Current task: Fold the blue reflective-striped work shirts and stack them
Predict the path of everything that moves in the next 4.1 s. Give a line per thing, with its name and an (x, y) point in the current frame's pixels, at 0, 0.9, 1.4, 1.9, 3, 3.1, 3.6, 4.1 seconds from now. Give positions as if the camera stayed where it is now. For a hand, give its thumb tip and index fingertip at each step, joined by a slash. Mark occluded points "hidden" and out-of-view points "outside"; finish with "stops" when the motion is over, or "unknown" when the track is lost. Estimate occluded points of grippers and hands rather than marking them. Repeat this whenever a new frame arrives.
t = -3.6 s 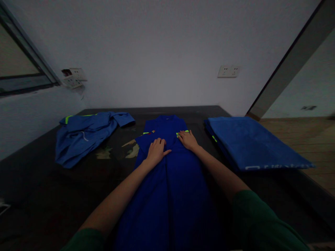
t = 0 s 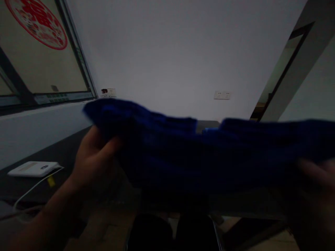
dark royal blue work shirt: hidden (173, 163) (172, 159) (172, 157) (172, 147) stops

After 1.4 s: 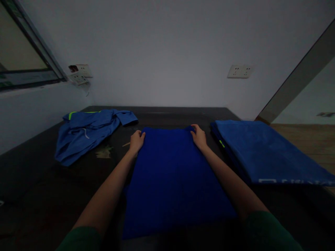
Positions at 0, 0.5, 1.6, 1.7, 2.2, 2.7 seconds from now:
dark royal blue work shirt: (173, 176) (173, 176) (175, 184) stops
left hand: (145, 134)/(145, 136) (155, 137)/(155, 132) (169, 186)/(176, 172) (167, 186)/(174, 173) (162, 223)/(174, 199) (151, 215)/(159, 195)
right hand: (192, 132)/(191, 126) (184, 134)/(184, 128) (195, 178)/(190, 165) (196, 177)/(191, 164) (200, 202)/(190, 184) (203, 202)/(194, 184)

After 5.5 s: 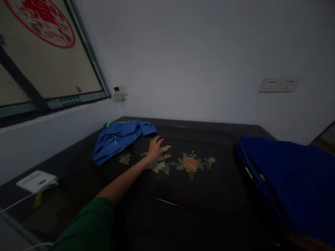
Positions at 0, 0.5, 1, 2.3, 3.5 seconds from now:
light blue reflective-striped work shirt: (119, 137) (119, 137) (135, 155) (166, 231) (175, 224)
left hand: (161, 149)/(164, 140) (125, 152)/(123, 148) (157, 177)/(158, 178) (150, 152)/(148, 155) (151, 158)/(153, 157)

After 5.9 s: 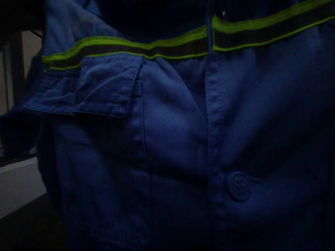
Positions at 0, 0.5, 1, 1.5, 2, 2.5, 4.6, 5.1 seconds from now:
light blue reflective-striped work shirt: hidden (198, 191) (190, 225) (190, 225) (190, 225) (190, 225) (190, 233) (189, 229)

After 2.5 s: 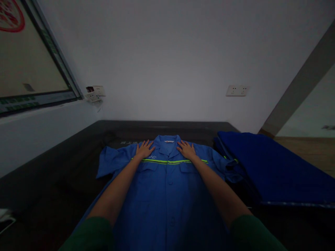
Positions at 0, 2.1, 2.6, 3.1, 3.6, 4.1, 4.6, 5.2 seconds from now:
light blue reflective-striped work shirt: (169, 190) (169, 204) (168, 201) (167, 196) (167, 196) (167, 196) (167, 196) (167, 202)
left hand: (155, 147)/(153, 142) (106, 156)/(101, 158) (98, 154)/(96, 153) (129, 152)/(131, 147) (148, 147)/(148, 142) (146, 147)/(146, 143) (52, 231)/(59, 231) outside
right hand: (177, 147)/(178, 142) (230, 156)/(239, 157) (236, 145)/(240, 142) (206, 149)/(205, 143) (190, 150)/(192, 144) (191, 145)/(192, 142) (170, 148)/(167, 145) (105, 163)/(104, 162)

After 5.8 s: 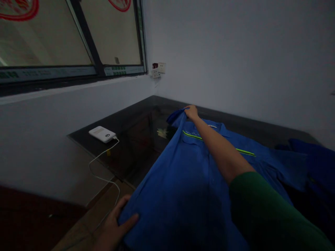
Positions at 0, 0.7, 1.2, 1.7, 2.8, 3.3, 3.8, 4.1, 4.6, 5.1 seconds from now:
light blue reflective-striped work shirt: (202, 178) (216, 193) (213, 190) (210, 180) (207, 174) (208, 175) (214, 186) (215, 182) (210, 167) (211, 169)
left hand: (137, 208)/(136, 199) outside outside (197, 124)/(199, 120) (197, 124)/(196, 125) (196, 122)/(199, 121) (194, 137)/(196, 135) (172, 184)/(173, 179) (175, 180)/(175, 183) (172, 179)/(174, 168)
right hand: (186, 110)/(184, 109) (217, 142)/(211, 135) (220, 143)/(215, 136) (210, 138)/(209, 130) (223, 143)/(221, 135) (221, 156)/(217, 149) (200, 125)/(199, 123) (194, 126)/(196, 123) (190, 122)/(193, 122) (191, 120)/(192, 119)

